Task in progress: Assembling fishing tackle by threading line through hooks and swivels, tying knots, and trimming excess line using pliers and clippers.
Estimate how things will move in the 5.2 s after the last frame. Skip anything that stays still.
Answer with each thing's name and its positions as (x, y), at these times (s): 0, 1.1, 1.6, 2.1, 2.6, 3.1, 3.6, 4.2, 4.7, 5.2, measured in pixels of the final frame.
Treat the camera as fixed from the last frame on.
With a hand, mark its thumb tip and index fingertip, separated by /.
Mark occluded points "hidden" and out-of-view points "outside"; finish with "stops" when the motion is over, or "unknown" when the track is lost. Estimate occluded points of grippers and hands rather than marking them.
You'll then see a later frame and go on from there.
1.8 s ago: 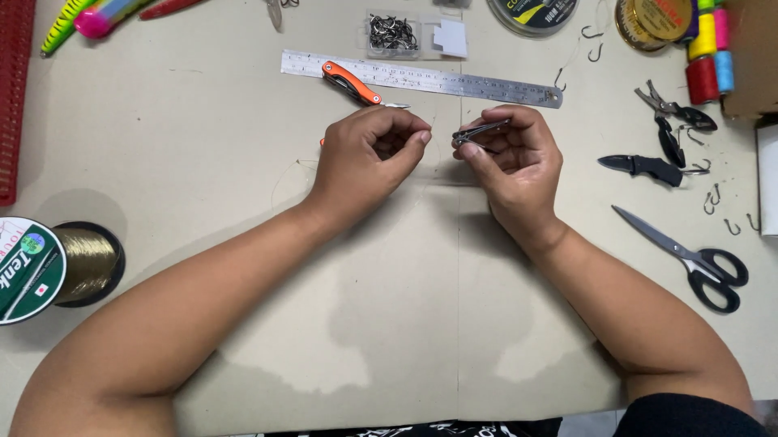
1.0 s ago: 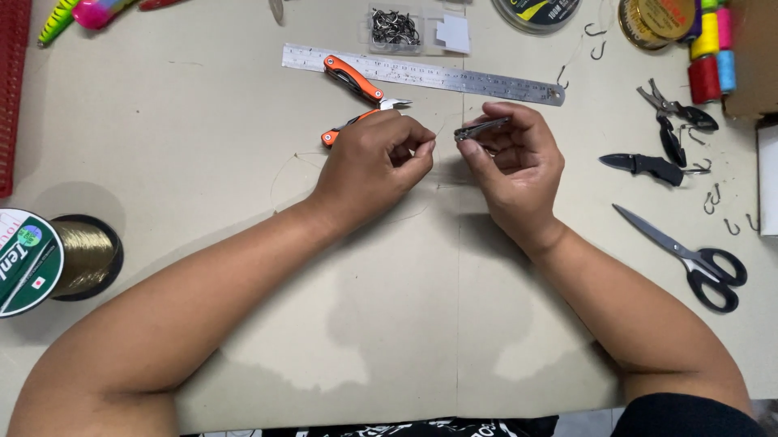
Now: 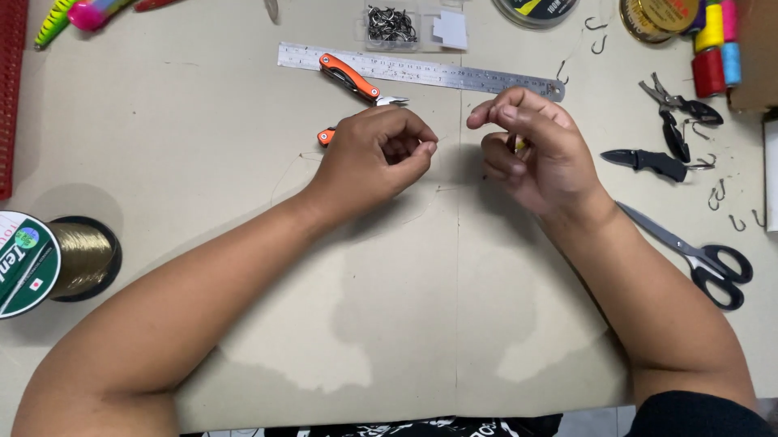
thin clear fishing line: (442, 138) (454, 134) (440, 141) (452, 143) (451, 162) (449, 157) (441, 123) (439, 134) (459, 139) (449, 145)
black fishing hook: hidden (488, 171) hidden hidden hidden hidden hidden (452, 179) stops
left hand: (427, 146)/(429, 141) (418, 147)/(424, 142) (422, 156)/(427, 150) (425, 155)/(433, 149) (430, 161)/(440, 161) (437, 154)/(436, 161) (431, 129)/(434, 131) (428, 133)/(415, 142) (434, 149)/(464, 126) (431, 141)/(458, 96)
right hand: (507, 110)/(496, 116) (482, 132)/(480, 132) (452, 156)/(445, 123) (507, 119)/(490, 132) (488, 154)/(486, 193) (456, 165)/(517, 186) (446, 155)/(444, 120) (460, 153)/(449, 124) (480, 142)/(466, 130) (485, 124)/(473, 111)

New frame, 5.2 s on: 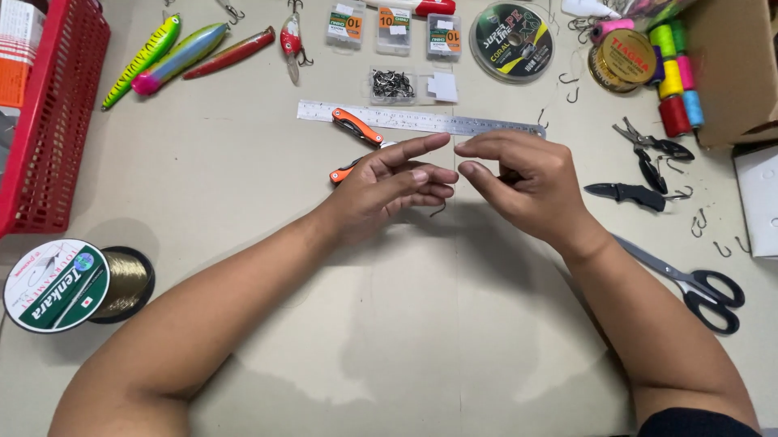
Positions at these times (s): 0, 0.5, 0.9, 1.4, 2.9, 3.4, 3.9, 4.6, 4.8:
metal nail clippers: hidden hidden hidden hidden (484, 148) (466, 137) (460, 150) (455, 157) (455, 157)
thin clear fishing line: (440, 178) (441, 176) (445, 176) (457, 165) (438, 176) stops
left hand: (424, 175)/(446, 139) (426, 173)/(446, 148) (424, 176)/(443, 148) (431, 177)/(456, 177) (426, 175)/(442, 138) stops
right hand: (467, 160)/(457, 150) (453, 176)/(447, 161) (455, 179)/(444, 175) (468, 154)/(459, 152) (493, 149)/(472, 110) (472, 152)/(481, 106) (468, 168)/(469, 128) (463, 171)/(461, 138) (463, 170)/(461, 139)

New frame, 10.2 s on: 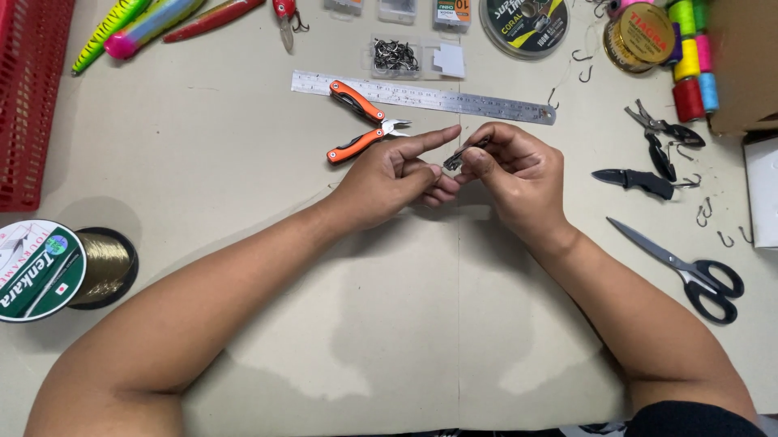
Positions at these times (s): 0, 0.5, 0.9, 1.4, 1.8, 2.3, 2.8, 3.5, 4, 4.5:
metal nail clippers: (466, 153) (466, 142) (465, 144) (464, 148) (461, 149) (461, 150) (461, 151) (593, 160) (605, 177) (620, 199)
thin clear fishing line: (445, 170) (444, 169) (443, 169) (445, 173) (444, 174) (443, 173) (443, 173) (443, 170) (446, 174) (463, 139)
left hand: (437, 172)/(459, 131) (435, 172)/(457, 128) (435, 173)/(457, 129) (436, 175)/(458, 130) (436, 176)/(458, 131) (438, 175)/(459, 132) (437, 176)/(459, 132) (437, 162)/(456, 153) (429, 161)/(443, 166) (421, 155)/(434, 157)
right hand: (473, 149)/(475, 140) (476, 145)/(476, 123) (474, 148)/(473, 123) (472, 151)/(471, 125) (471, 151)/(470, 126) (468, 149)/(467, 127) (467, 149)/(467, 131) (584, 159)/(599, 159) (516, 172)/(507, 174) (481, 114)/(469, 115)

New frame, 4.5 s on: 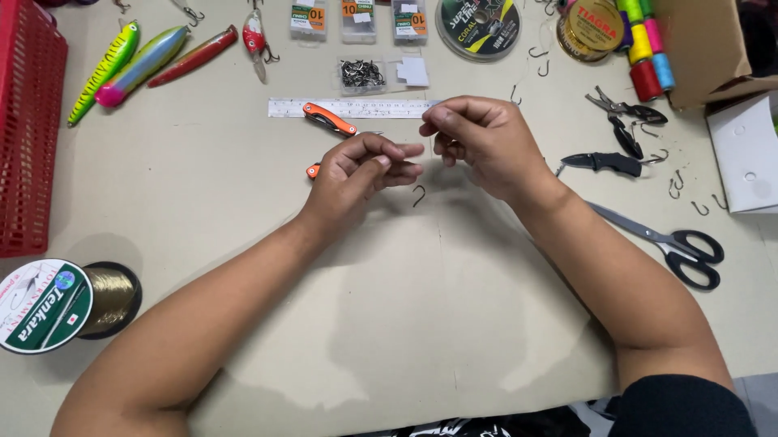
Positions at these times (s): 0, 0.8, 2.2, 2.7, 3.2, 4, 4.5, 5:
thin clear fishing line: (424, 140) (440, 133) (426, 163) (430, 161) (429, 127) (418, 151) stops
left hand: (387, 158)/(399, 158) (414, 170)/(416, 153) (417, 166)/(419, 160) (423, 180)/(427, 169) (416, 178)/(421, 162) (369, 59)/(364, 64) (360, 67)/(353, 66) (354, 54)/(354, 60)
right hand: (438, 115)/(429, 117) (468, 115)/(457, 113) (493, 192)/(489, 183) (436, 141)/(431, 143) (441, 115)/(433, 116) (423, 144)/(422, 152) (425, 148)/(423, 156) (427, 148)/(426, 157)

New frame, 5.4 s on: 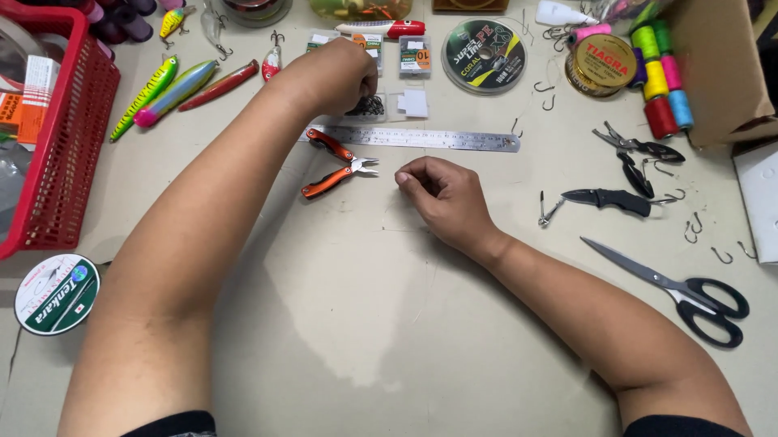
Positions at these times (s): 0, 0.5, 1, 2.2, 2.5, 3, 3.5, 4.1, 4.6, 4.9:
thin clear fishing line: (396, 180) (404, 174) (410, 168) (395, 202) (395, 202) (394, 202) (394, 202) (399, 185) (400, 179) (396, 177)
black fishing hook: hidden (389, 78) (388, 139) (382, 155) (385, 158) (385, 158) (384, 157) (392, 167) (395, 175) (395, 175)
left hand: (347, 84)/(367, 100) (379, 83)/(387, 74) (381, 149)/(385, 136) (374, 159)/(381, 151) (377, 162)/(384, 154) (377, 163)/(384, 156) (376, 161)/(383, 155) (384, 171)/(386, 161) (391, 181)/(389, 157) (392, 181)/(396, 165)
right hand: (402, 177)/(402, 183) (409, 170)/(408, 179) (416, 165)/(411, 161) (401, 197)/(398, 203) (400, 198)/(398, 204) (398, 198)/(396, 204) (399, 198)/(397, 204) (403, 181)/(400, 166) stops

